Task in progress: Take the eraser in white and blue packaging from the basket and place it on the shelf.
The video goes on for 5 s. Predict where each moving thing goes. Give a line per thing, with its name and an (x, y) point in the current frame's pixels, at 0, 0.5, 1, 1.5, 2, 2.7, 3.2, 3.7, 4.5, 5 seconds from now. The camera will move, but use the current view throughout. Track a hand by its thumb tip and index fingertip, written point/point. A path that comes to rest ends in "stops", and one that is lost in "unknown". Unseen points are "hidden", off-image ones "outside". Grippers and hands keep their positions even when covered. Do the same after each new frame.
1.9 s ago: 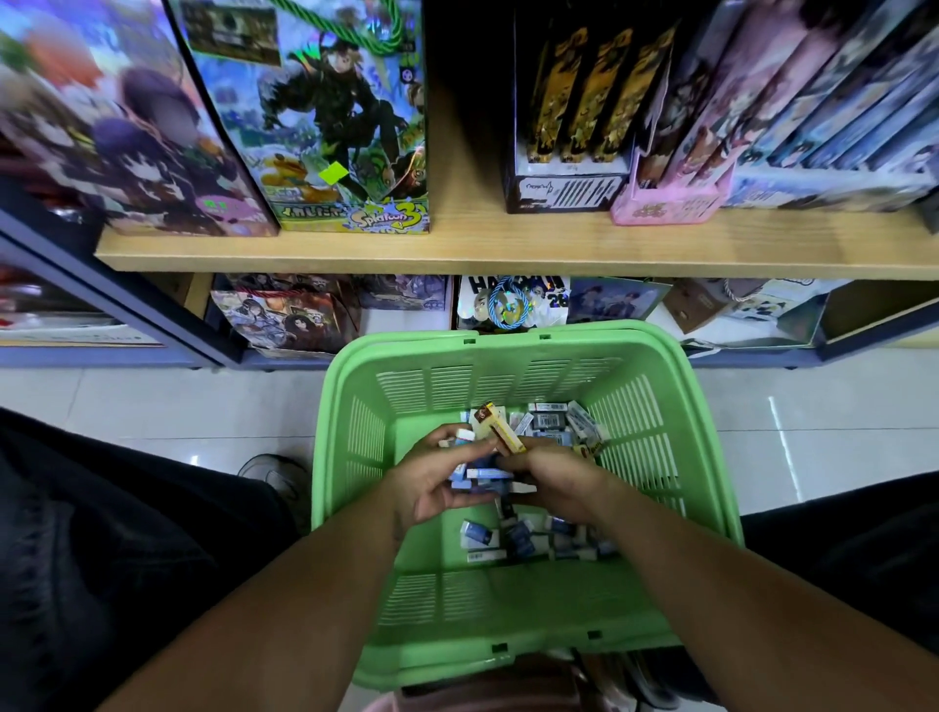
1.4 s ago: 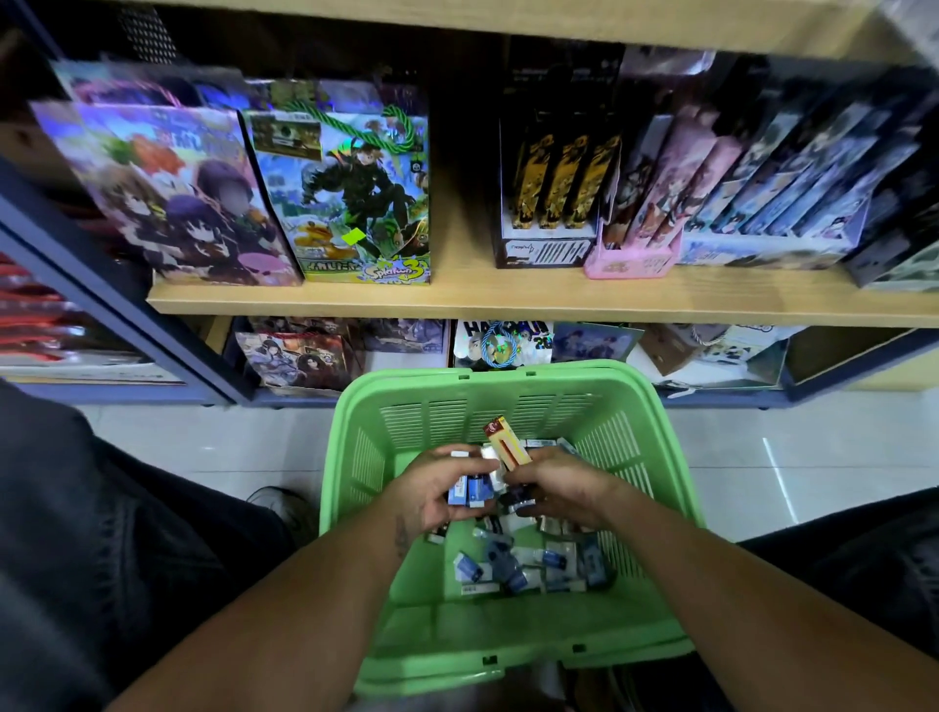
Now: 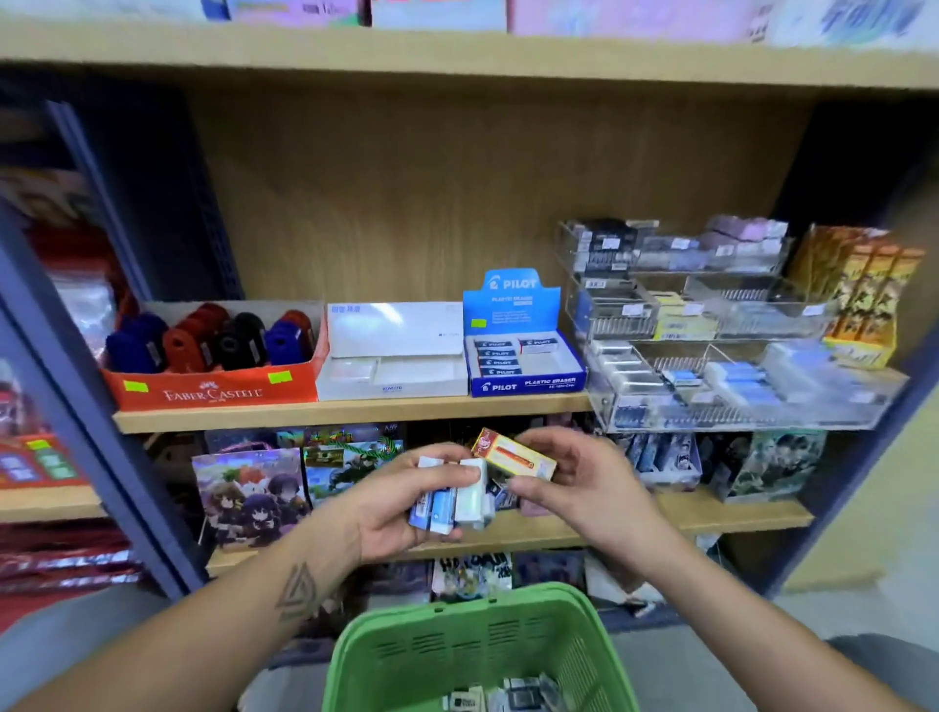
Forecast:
yellow-sleeved eraser with red end: (514, 457) (643, 275) (665, 277) (663, 272) (663, 279) (668, 275) (664, 282) hidden hidden hidden
handful of blue and white erasers: (449, 495) (546, 286) (614, 253) (611, 256) (611, 258) (610, 254) (609, 252) (602, 248) (394, 295) (318, 275)
plain white eraser: (471, 492) (578, 273) (646, 244) (637, 244) (638, 246) (636, 242) (635, 239) (627, 236) (420, 259) (393, 336)
left hand: (486, 487)/(478, 464) (591, 256)/(578, 253) (656, 228)/(634, 230) (646, 226)/(622, 227) (647, 225)/(624, 228) (643, 225)/(623, 225) (640, 222)/(619, 223) (631, 219)/(611, 222) (411, 268)/(406, 264) (342, 256)/(320, 239)
right hand: (510, 483)/(513, 443) (651, 291)/(653, 270) (696, 281)/(682, 278) (675, 282)/(673, 273) (694, 275)/(672, 271) (703, 277)/(670, 269) (698, 280)/(676, 274) (672, 250)/(649, 245) (435, 264)/(428, 261) (404, 335)/(402, 330)

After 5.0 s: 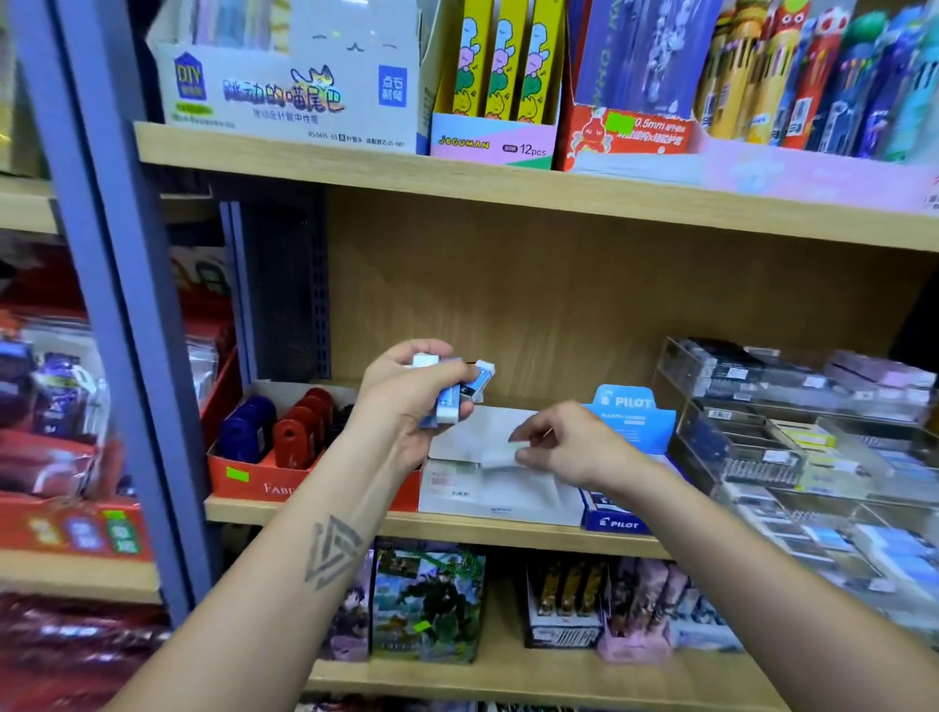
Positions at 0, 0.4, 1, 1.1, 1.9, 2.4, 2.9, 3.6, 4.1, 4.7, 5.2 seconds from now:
handful of blue and white erasers: (449, 391) (441, 402) (502, 429) (519, 432) (751, 464) (824, 508) (827, 517) (816, 503) (816, 507) (814, 510) (803, 502)
blue and white eraser: (478, 377) (473, 388) (539, 424) (555, 425) (834, 470) hidden hidden hidden hidden hidden hidden
blue and white eraser: hidden hidden hidden hidden hidden (858, 532) (860, 540) (877, 525) hidden hidden hidden
light blue sleeved eraser: hidden hidden hidden hidden (738, 440) (829, 486) (833, 491) (819, 480) (821, 484) (824, 487) (836, 478)
left hand: (477, 375)/(456, 354) (472, 386)/(448, 364) (539, 421)/(516, 394) (554, 421)/(534, 397) (777, 468)/(760, 430) (844, 525)/(853, 488) (846, 533)/(862, 494) (858, 520)/(841, 480) (852, 523)/(842, 482) (851, 533)/(845, 487) (848, 525)/(839, 479)
right hand: (517, 456)/(512, 448) (463, 496)/(465, 490) (543, 447)/(538, 410) (561, 446)/(559, 413) (846, 488)/(828, 457) (881, 536)/(839, 535) (854, 552)/(865, 541) (900, 532)/(885, 505) (880, 575)/(863, 559) (859, 542)/(842, 537) (868, 499)/(862, 478)

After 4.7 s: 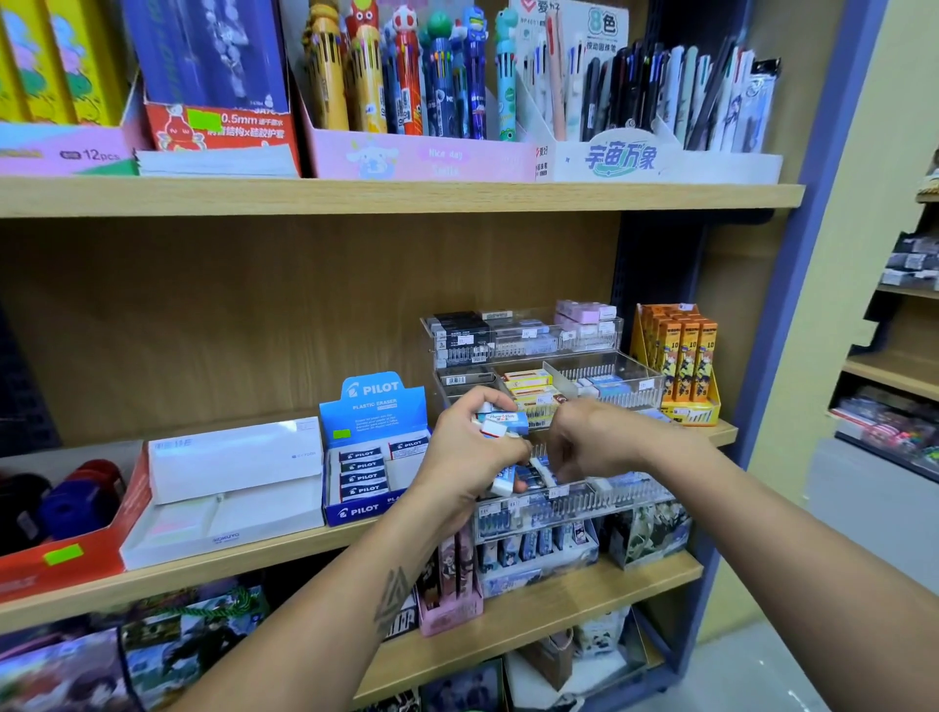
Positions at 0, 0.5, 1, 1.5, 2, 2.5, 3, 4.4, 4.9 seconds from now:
handful of blue and white erasers: (500, 443) (493, 439) (514, 382) (542, 366) (540, 365) (538, 367) (530, 367) (528, 366) (534, 338)
light blue sleeved eraser: (505, 421) (521, 410) (577, 357) hidden hidden hidden hidden hidden hidden
white eraser with yellow and blue label: hidden hidden (510, 359) (546, 348) (544, 348) (544, 350) (580, 352) hidden hidden
blue and white eraser: hidden hidden hidden hidden hidden hidden hidden (558, 345) (559, 431)
blue and white eraser: hidden hidden hidden hidden hidden hidden hidden (529, 385) (538, 354)
left hand: (527, 454)/(518, 417) (525, 448)/(516, 411) (537, 380)/(544, 346) (558, 374)/(571, 347) (558, 374)/(569, 347) (557, 373)/(563, 343) (551, 370)/(548, 345) (553, 370)/(549, 340) (563, 332)/(557, 317)
right hand: (556, 458)/(546, 458) (541, 422)/(541, 405) (583, 365)/(582, 350) (624, 377)/(616, 378) (607, 390)/(603, 389) (569, 358)/(559, 340) (602, 352)/(591, 345) (570, 366)/(564, 343) (583, 439)/(564, 424)

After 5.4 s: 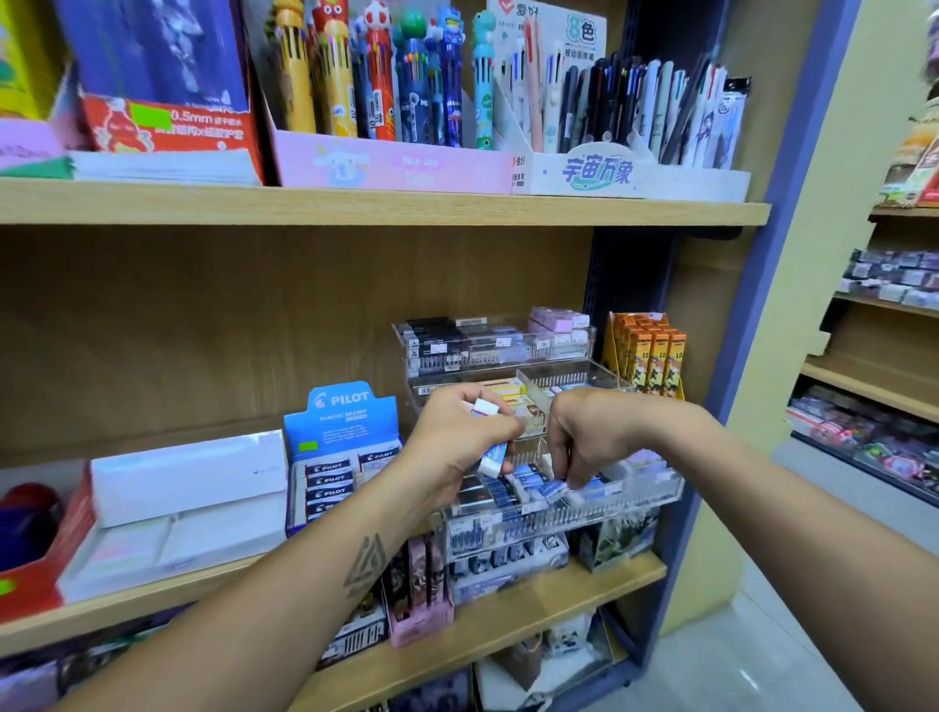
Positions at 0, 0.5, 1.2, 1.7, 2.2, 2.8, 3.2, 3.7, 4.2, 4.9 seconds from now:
handful of blue and white erasers: (490, 437) (482, 446) (453, 436) (469, 450) (472, 459) (469, 457) (469, 457) (469, 459) (459, 459) (453, 392)
blue and white eraser: (493, 458) (487, 466) (497, 455) (522, 436) (535, 454) hidden hidden hidden hidden hidden
left hand: (519, 432)/(512, 421) (513, 441)/(501, 431) (486, 421)/(476, 422) (514, 448)/(500, 430) (516, 463)/(507, 450) (510, 464)/(503, 451) (509, 460)/(505, 450) (497, 452)/(500, 437) (485, 456)/(498, 437) (478, 372)/(489, 366)
right hand: (570, 484)/(556, 475) (544, 501)/(546, 483) (507, 471)/(486, 432) (518, 428)/(537, 417) (550, 465)/(535, 445) (566, 487)/(550, 491) (556, 471)/(553, 491) (549, 468)/(540, 477) (492, 459)/(475, 437) (502, 379)/(498, 377)

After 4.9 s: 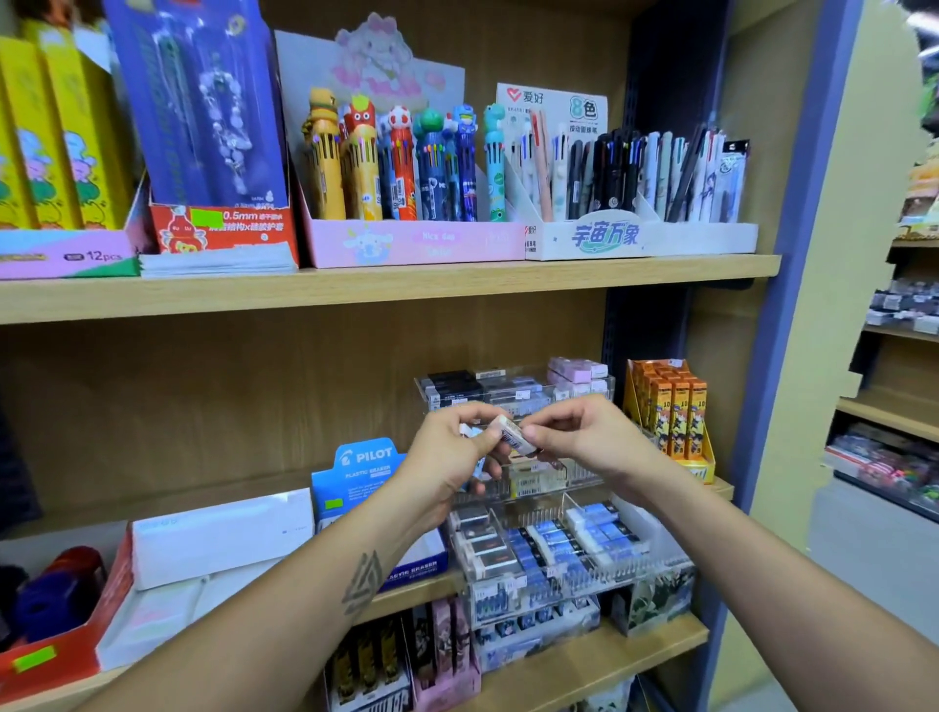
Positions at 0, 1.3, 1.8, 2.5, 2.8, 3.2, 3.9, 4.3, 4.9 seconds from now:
handful of blue and white erasers: (474, 449) (471, 444) (471, 413) (494, 391) (503, 405) hidden hidden hidden hidden
pale blue eraser with barcode: (512, 435) (506, 421) (542, 372) hidden hidden hidden hidden hidden hidden
light blue sleeved eraser: hidden (471, 445) (471, 413) (497, 397) (508, 413) (579, 443) (608, 426) (622, 448) hidden
left hand: (498, 428)/(509, 422) (508, 436)/(509, 432) (491, 380)/(493, 382) (497, 378)/(498, 372) (505, 387)/(503, 382) (554, 454)/(543, 433) (591, 451)/(574, 449) (588, 460)/(573, 457) (576, 462)/(567, 464)
right hand: (521, 436)/(518, 433) (520, 426)/(514, 413) (556, 373)/(554, 365) (548, 385)/(533, 380) (517, 423)/(521, 404) (582, 461)/(582, 439) (627, 424)/(614, 419) (632, 432)/(619, 438) (615, 437)/(600, 449)

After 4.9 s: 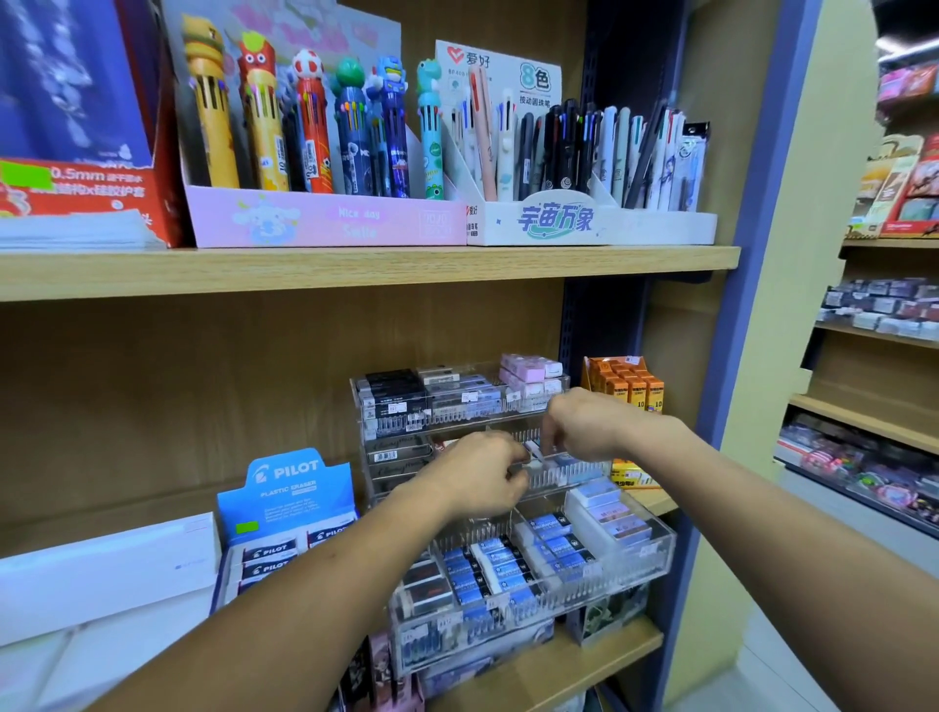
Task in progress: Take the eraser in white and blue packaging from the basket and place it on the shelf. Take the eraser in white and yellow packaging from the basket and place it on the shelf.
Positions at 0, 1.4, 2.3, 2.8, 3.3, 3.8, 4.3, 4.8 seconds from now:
left hand: (526, 473)/(516, 474) outside outside outside outside outside outside outside
right hand: (569, 443)/(553, 457) outside outside outside outside outside outside outside

